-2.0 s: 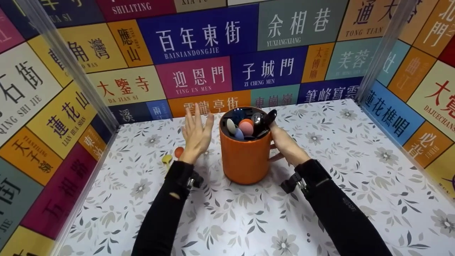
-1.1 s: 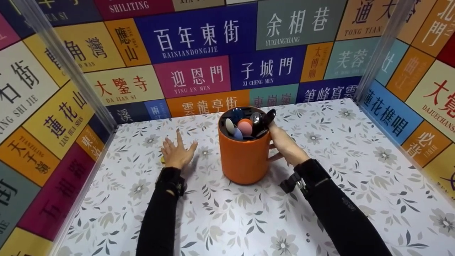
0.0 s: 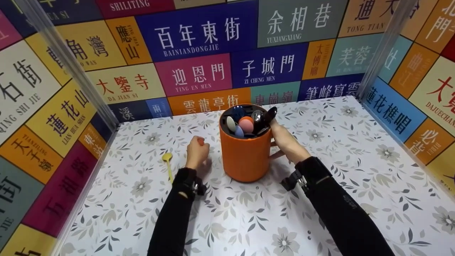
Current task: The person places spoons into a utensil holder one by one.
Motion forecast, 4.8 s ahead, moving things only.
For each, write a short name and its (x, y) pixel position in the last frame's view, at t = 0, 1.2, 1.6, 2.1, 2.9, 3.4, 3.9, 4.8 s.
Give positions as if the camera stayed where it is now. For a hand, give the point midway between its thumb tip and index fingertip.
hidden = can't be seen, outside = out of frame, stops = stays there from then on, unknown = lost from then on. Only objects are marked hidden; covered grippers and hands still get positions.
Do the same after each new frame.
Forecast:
orange spoon: (201, 142) (204, 152) (198, 140) (194, 117) (214, 113) (221, 116) (227, 125) (230, 128)
left hand: (209, 140) (207, 130) (192, 115) (180, 99) (226, 107) (233, 113) (239, 120) (216, 126)

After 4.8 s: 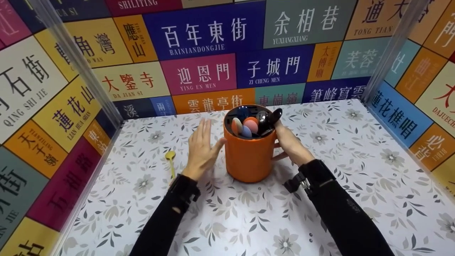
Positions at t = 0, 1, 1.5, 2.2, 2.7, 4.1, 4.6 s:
yellow spoon: (172, 166) hidden hidden (195, 179) (196, 183) (203, 150) (201, 163)
left hand: (220, 126) (182, 147) (184, 150) (203, 157) (208, 168) (215, 148) (216, 135)

